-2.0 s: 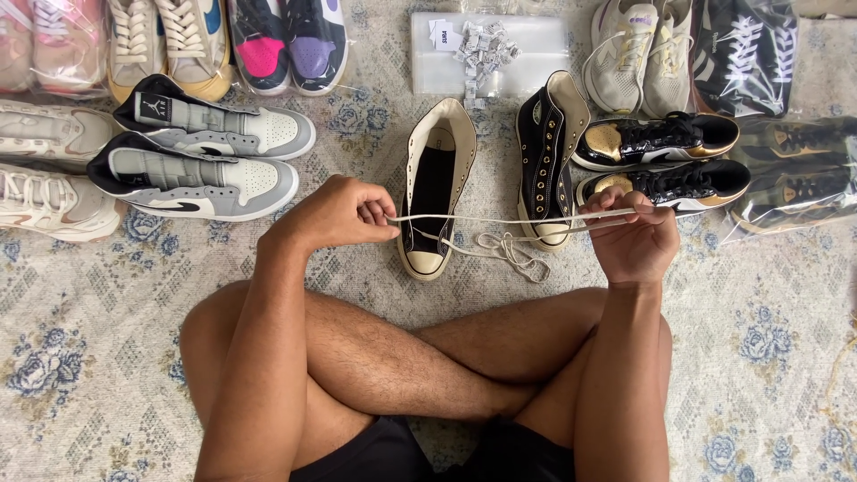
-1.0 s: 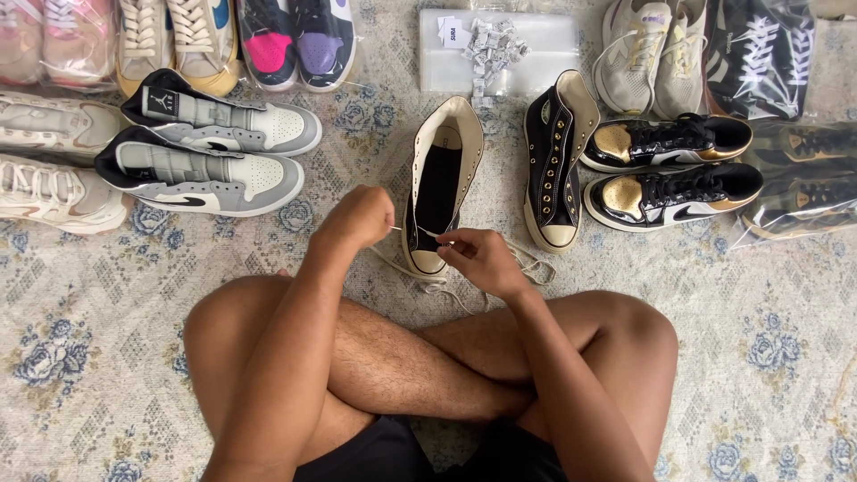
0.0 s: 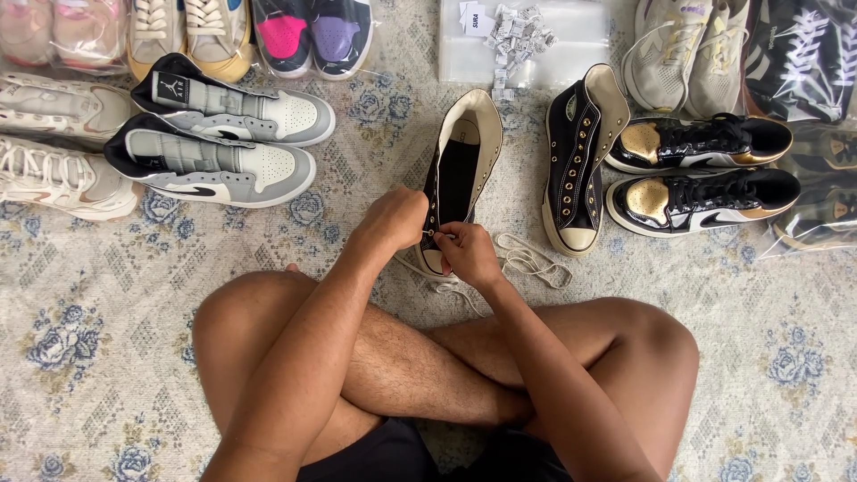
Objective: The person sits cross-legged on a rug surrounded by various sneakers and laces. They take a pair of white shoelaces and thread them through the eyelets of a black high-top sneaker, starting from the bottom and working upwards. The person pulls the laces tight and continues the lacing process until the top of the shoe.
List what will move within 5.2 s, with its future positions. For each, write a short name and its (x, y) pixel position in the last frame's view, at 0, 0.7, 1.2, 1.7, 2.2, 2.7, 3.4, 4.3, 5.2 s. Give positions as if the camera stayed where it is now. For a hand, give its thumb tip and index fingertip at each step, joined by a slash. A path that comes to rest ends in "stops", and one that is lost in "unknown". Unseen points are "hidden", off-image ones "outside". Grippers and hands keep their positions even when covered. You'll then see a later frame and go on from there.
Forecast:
white shoelace: (462, 281) (463, 283) (452, 232) (469, 237) (458, 231) (460, 231) (441, 244) (453, 229) (443, 238)
left hand: (416, 217)/(408, 230) (436, 230)/(423, 231) (431, 228)/(422, 231) (427, 227)/(420, 214) (417, 239)/(395, 246) (425, 243)/(410, 245) (436, 219)/(431, 206) (438, 242)/(436, 223) (451, 221)/(453, 219)
right hand: (440, 239)/(431, 238) (440, 241)/(435, 241) (463, 235)/(459, 235) (522, 226)/(526, 217) (436, 286)/(450, 272) (429, 288)/(445, 269) (437, 256)/(444, 258) (480, 234)/(475, 244) (465, 232)/(464, 237)

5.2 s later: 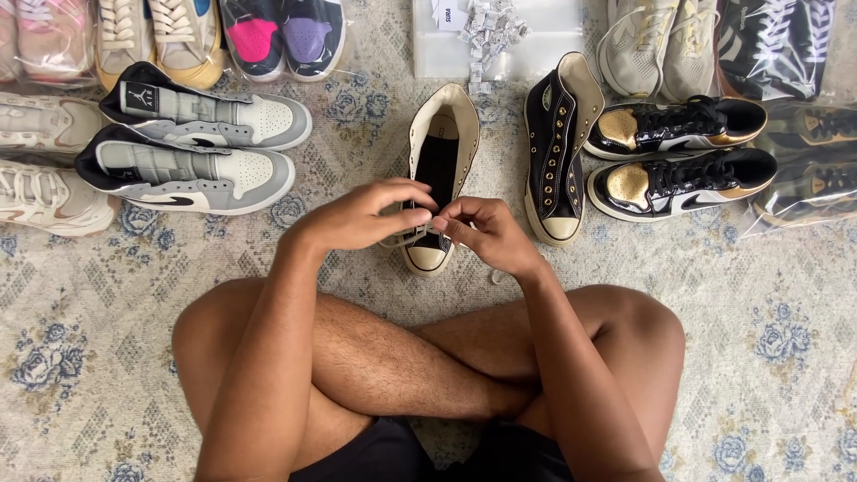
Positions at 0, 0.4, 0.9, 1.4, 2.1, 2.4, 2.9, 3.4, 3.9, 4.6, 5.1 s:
white shoelace: (418, 234) (420, 222) (407, 236) (401, 221) (420, 231) (384, 226) (429, 229) (380, 227) (426, 225) (430, 227) (443, 226)
left hand: (424, 217)/(428, 214) (386, 207)/(383, 222) (412, 213)/(415, 206) (356, 209)/(355, 218) (421, 230)/(419, 237) (349, 214)/(350, 221) (429, 230)/(429, 232) (337, 216)/(336, 229) (415, 212)/(414, 230) (411, 218)/(418, 216) (425, 236)/(435, 224)
right hand: (440, 227)/(439, 232) (446, 225)/(447, 233) (447, 232)/(447, 237) (453, 224)/(452, 233) (436, 233)/(435, 238) (438, 229)/(438, 236) (441, 230)/(439, 235) (443, 225)/(442, 232) (442, 225)/(441, 233) (445, 242)/(454, 249) (460, 246)/(463, 242)

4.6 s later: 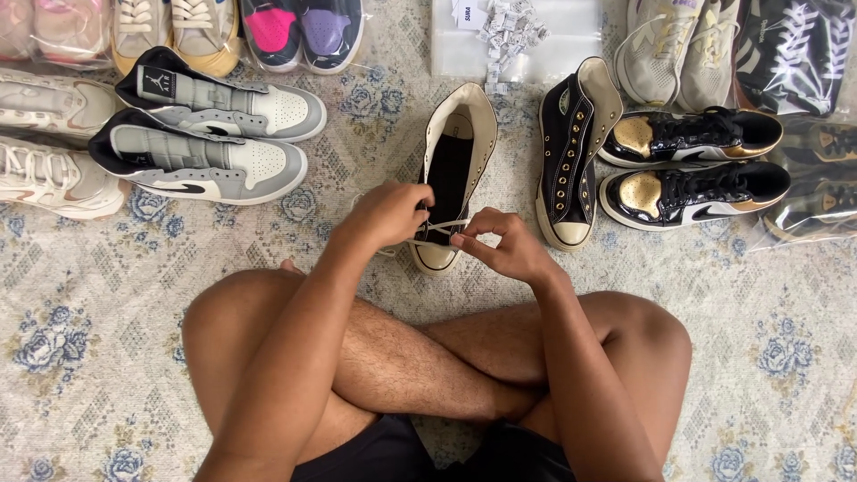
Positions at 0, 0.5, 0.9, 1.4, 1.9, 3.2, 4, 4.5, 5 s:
white shoelace: (442, 226) (454, 226) (452, 224) (441, 206) (442, 208) (431, 218) (429, 220) (430, 221) (431, 193)
left hand: (423, 215)/(429, 215) (435, 234)/(446, 223) (437, 229)/(439, 227) (429, 200)/(430, 208) (434, 203)/(445, 204) (457, 205)/(458, 180) (453, 189)/(456, 178) (459, 187)/(461, 176) (439, 146)/(440, 138)
right hand: (458, 241)/(465, 249) (470, 246)/(473, 242) (454, 244)/(464, 244) (451, 244)/(466, 246) (452, 218)/(453, 208) (465, 197)/(459, 196) (462, 196)/(456, 193) (453, 201)/(451, 200) (438, 222)/(437, 219)

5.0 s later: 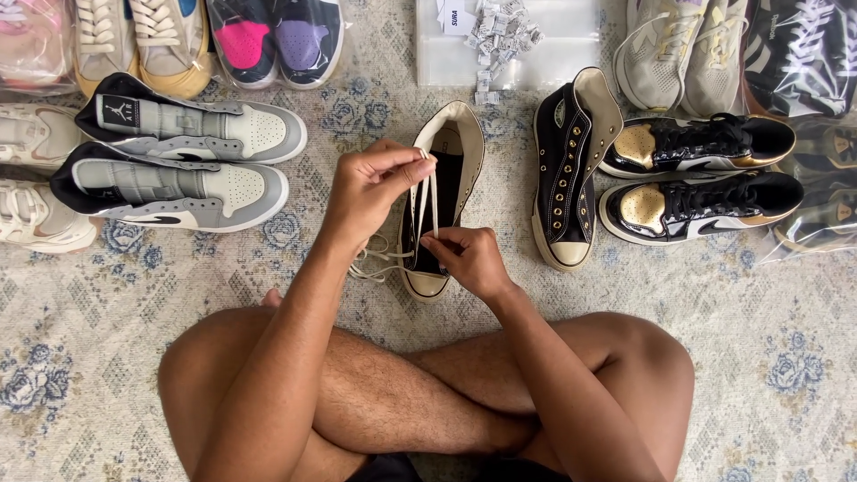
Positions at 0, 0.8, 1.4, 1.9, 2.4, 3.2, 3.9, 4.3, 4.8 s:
white shoelace: (420, 214) (370, 205) (386, 210) (433, 228) (419, 182) (400, 202) (428, 206) (435, 201) (419, 202)
left hand: (426, 168)/(427, 158) (232, 91)/(238, 81) (334, 120)/(337, 104) (442, 174)/(449, 157) (343, 104)/(348, 84) (336, 109)/(343, 90) (384, 141)/(393, 116) (384, 140)/(393, 114) (405, 135)/(410, 130)
right hand: (430, 242)/(428, 238) (437, 245)/(432, 240) (437, 246)/(433, 227) (413, 250)/(417, 245) (437, 236)/(431, 215) (435, 241)/(436, 197) (414, 261)/(409, 219) (431, 238)/(422, 217) (454, 221)/(432, 204)

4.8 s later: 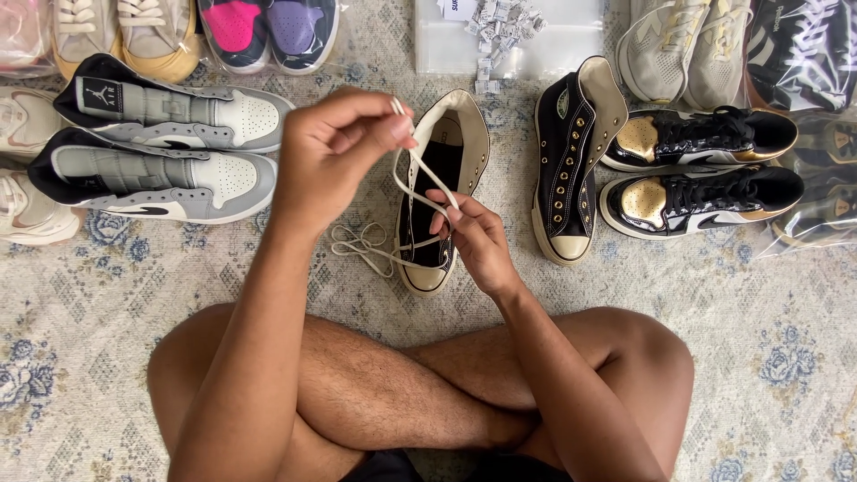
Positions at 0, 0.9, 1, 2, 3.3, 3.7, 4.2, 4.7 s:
white shoelace: (418, 194) (411, 246) (412, 246) (411, 245) (422, 205) (420, 211) (420, 219) (423, 226)
left hand: (404, 123)/(409, 118) (437, 199)/(444, 199) (438, 203)/(444, 208) (434, 220)/(444, 219) (405, 127)/(418, 131) (410, 131)/(423, 137) (415, 133)/(427, 137) (427, 148)/(436, 157)
right hand: (453, 212)/(430, 195) (448, 213)/(467, 187) (449, 212)/(468, 189) (457, 212)/(466, 197) (437, 228)/(450, 212) (416, 272)/(431, 269) (437, 267)/(430, 262) (436, 270)/(429, 269)

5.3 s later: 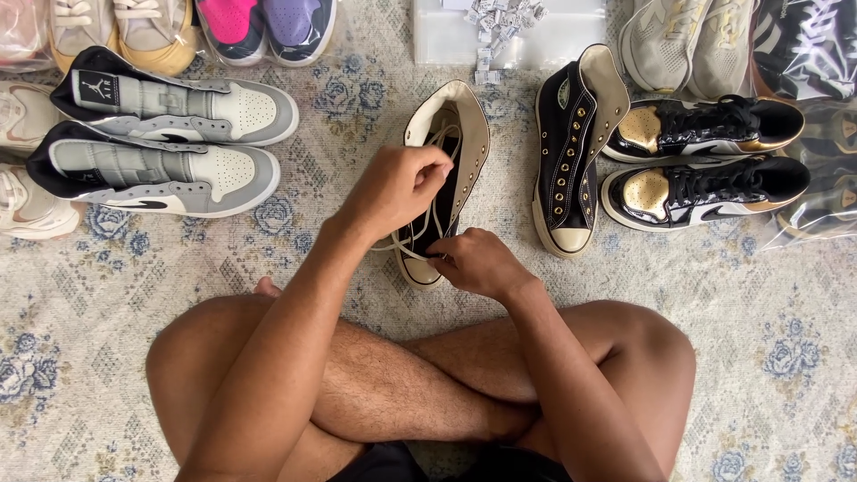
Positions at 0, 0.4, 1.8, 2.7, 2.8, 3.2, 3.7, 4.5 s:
white shoelace: (420, 228) (436, 180) (445, 197) (442, 240) (452, 247) (450, 243) (456, 248) (449, 245)
left hand: (439, 170)/(450, 173) (430, 244)/(425, 248) (438, 249)/(430, 248) (421, 239)/(423, 250) (431, 248)/(432, 256) (423, 246)/(424, 255) (433, 249)/(436, 256) (410, 253)/(411, 264)
right hand: (435, 264)/(430, 259) (465, 249)/(472, 245) (453, 254)/(447, 240) (466, 261)/(451, 238) (463, 262)/(448, 239) (481, 249)/(477, 254) (485, 252)/(476, 232) (489, 249)/(487, 254)

